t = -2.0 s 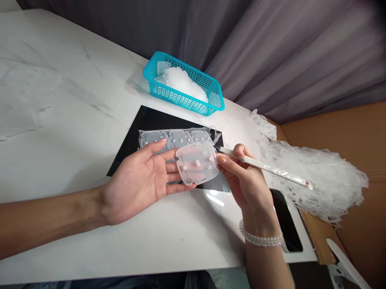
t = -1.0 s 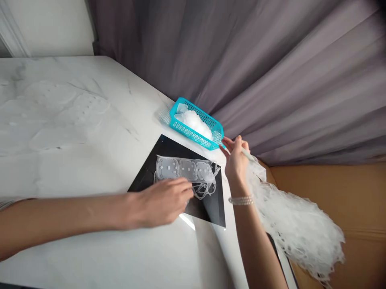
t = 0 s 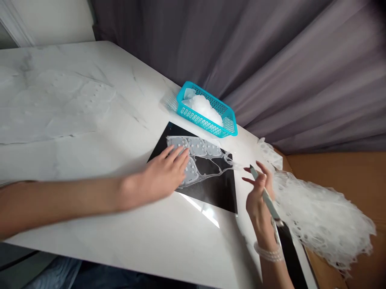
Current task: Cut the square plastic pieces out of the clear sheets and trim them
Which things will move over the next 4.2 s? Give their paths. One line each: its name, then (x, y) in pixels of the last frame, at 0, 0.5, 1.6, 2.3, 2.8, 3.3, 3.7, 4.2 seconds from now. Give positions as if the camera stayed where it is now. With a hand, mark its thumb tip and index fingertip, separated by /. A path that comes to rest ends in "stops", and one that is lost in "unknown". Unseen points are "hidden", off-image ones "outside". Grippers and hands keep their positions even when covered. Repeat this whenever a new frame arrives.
craft knife with white handle: (265, 195) (207, 202) (192, 225) (234, 186) (271, 180) (270, 178) (201, 166) (217, 162)
clear molded plastic sheet: (196, 159) (195, 158) (196, 157) (196, 156) (194, 153) (196, 151) (196, 151) (202, 154)
square translucent plastic piece: hidden hidden hidden (200, 170) (226, 161) (180, 172) (181, 166) (188, 158)
left hand: (183, 176)/(191, 160) (170, 207)/(183, 185) (164, 210)/(182, 203) (167, 216)/(174, 189) (192, 178)/(186, 183) (198, 169)/(196, 166) (192, 168)/(189, 166) (202, 156)/(199, 164)
right hand: (263, 173)/(257, 162) (182, 178)/(177, 174) (179, 187)/(171, 174) (219, 168)/(207, 160) (253, 161)/(251, 152) (246, 148)/(220, 151) (196, 167)/(190, 170) (213, 165)/(209, 170)

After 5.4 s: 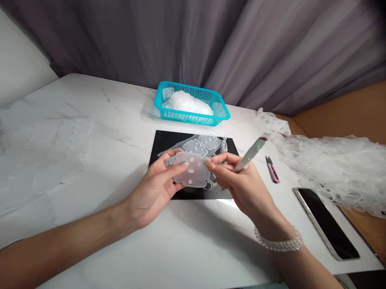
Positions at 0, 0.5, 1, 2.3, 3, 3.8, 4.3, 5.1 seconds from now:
craft knife with white handle: (249, 156) (258, 157) (243, 150) (268, 146) (238, 149) (236, 146) (247, 112) (228, 138)
clear molded plastic sheet: (199, 149) (199, 149) (199, 149) (199, 149) (199, 149) (199, 149) (196, 156) (194, 167)
square translucent plastic piece: (192, 169) (190, 177) (193, 179) (194, 174) (194, 175) (195, 163) hidden hidden
left hand: (187, 161)/(183, 154) (166, 149)/(195, 155) (167, 150)/(195, 157) (168, 151)/(200, 158) (169, 153)/(199, 161) (173, 158)/(186, 158) (197, 187)/(206, 178) (203, 160)/(203, 150)
right hand: (207, 162)/(210, 167) (218, 155)/(207, 161) (215, 153)/(210, 164) (238, 139)/(224, 151) (219, 149)/(209, 160) (208, 156)/(207, 159) (242, 96)/(226, 113) (210, 138)/(208, 145)

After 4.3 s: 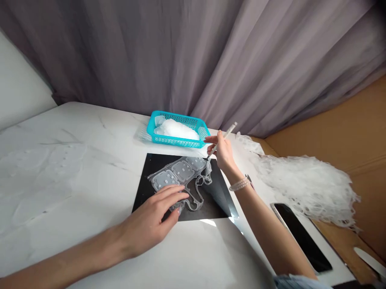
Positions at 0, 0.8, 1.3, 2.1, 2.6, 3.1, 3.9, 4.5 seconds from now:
craft knife with white handle: (223, 138) (211, 159) (205, 163) (213, 165) (257, 158) (255, 171) (239, 175) (231, 177)
clear molded plastic sheet: (181, 177) (183, 187) (182, 187) (187, 183) (188, 181) (184, 194) (187, 193) (188, 191)
square translucent plastic piece: hidden hidden hidden hidden (222, 154) (190, 183) (181, 165) (192, 170)
left hand: (183, 205)/(191, 196) (190, 180)/(190, 170) (189, 180)/(190, 169) (188, 181)/(191, 169) (190, 180)/(193, 168) (202, 175)/(199, 166) (189, 157)/(183, 146) (193, 161)/(190, 145)
right hand: (218, 126)/(208, 138) (195, 160)/(194, 165) (195, 162)/(194, 169) (203, 158)/(198, 154) (238, 150)/(237, 146) (226, 155)/(220, 167) unknown

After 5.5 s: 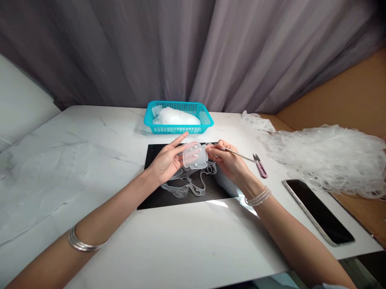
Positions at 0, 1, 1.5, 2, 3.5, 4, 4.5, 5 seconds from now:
craft knife with white handle: (234, 153) (240, 148) (229, 161) (228, 159) (225, 153) (229, 155) (230, 147) (207, 166)
clear molded plastic sheet: (187, 176) (187, 176) (187, 176) (187, 176) (187, 176) (182, 170) (188, 168) (184, 164)
square translucent plastic piece: (195, 156) (189, 153) (192, 157) (191, 156) (188, 143) hidden hidden hidden
left hand: (187, 146)/(186, 132) (174, 138)/(193, 142) (177, 141)/(197, 145) (175, 141)/(195, 144) (167, 140)/(181, 139) (180, 163)/(187, 154) (180, 183)/(182, 168) (183, 186)/(188, 173)
right hand: (208, 150)/(223, 153) (221, 138)/(233, 148) (201, 154)/(219, 156) (200, 152)/(218, 154) (197, 142)/(214, 145) (212, 137)/(201, 144) (213, 140)/(208, 144) (183, 166)/(186, 171)

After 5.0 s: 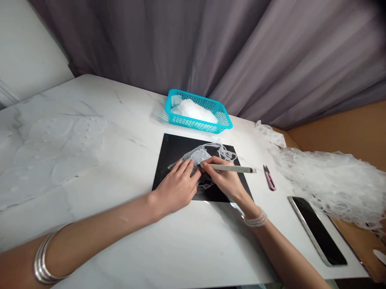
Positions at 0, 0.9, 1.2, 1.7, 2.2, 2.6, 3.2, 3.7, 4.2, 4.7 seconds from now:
craft knife with white handle: (228, 168) (213, 181) (201, 192) (281, 162) (293, 176) (245, 176) (250, 177) (256, 178) (262, 173) (264, 173)
clear molded plastic sheet: (202, 161) (204, 159) (207, 157) (211, 166) (218, 176) (218, 180) (220, 180) stops
square translucent plastic piece: hidden hidden hidden (242, 152) (216, 168) (209, 172) (202, 160) (211, 166) (214, 167) (215, 165)
left hand: (198, 183)/(203, 170) (197, 182)/(200, 171) (194, 181)/(195, 168) (197, 179)/(198, 165) (219, 159)/(218, 165) (219, 170)/(214, 171) (214, 153)/(208, 155) (212, 158)/(218, 154) (210, 155)/(215, 153) (206, 154)/(213, 151)
right hand: (203, 162)/(203, 168) (199, 166)/(194, 167) (194, 171)/(187, 165) (261, 145)/(260, 143) (255, 152)/(233, 156) (224, 164)/(236, 163) unknown

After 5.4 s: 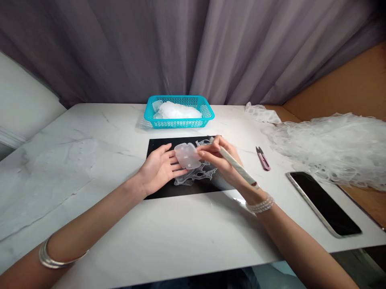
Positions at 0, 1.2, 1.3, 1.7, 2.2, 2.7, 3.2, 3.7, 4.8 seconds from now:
craft knife with white handle: (234, 163) (200, 106) (207, 113) (205, 178) (222, 149) (239, 160) (202, 164) (197, 170) (273, 131)
clear molded plastic sheet: (195, 171) (193, 161) (193, 163) (188, 161) (185, 162) (188, 163) (184, 158) (184, 159) (190, 162)
square translucent plastic piece: (188, 156) (182, 101) hidden hidden hidden hidden hidden hidden hidden
left hand: (174, 145)/(186, 149) (173, 161)/(178, 154) (177, 181)/(181, 169) (179, 197)/(175, 179) (195, 195)/(193, 172) (184, 183)/(183, 167) (184, 183)/(178, 167) (184, 183)/(179, 167) (180, 181)/(178, 169)
right hand: (201, 152)/(218, 153) (192, 99)/(201, 98) (195, 99)/(199, 105) (179, 166)/(176, 163) (199, 142)/(198, 142) (211, 146)/(205, 144) (178, 164)/(178, 165) (177, 165)/(175, 169) (241, 124)/(240, 120)

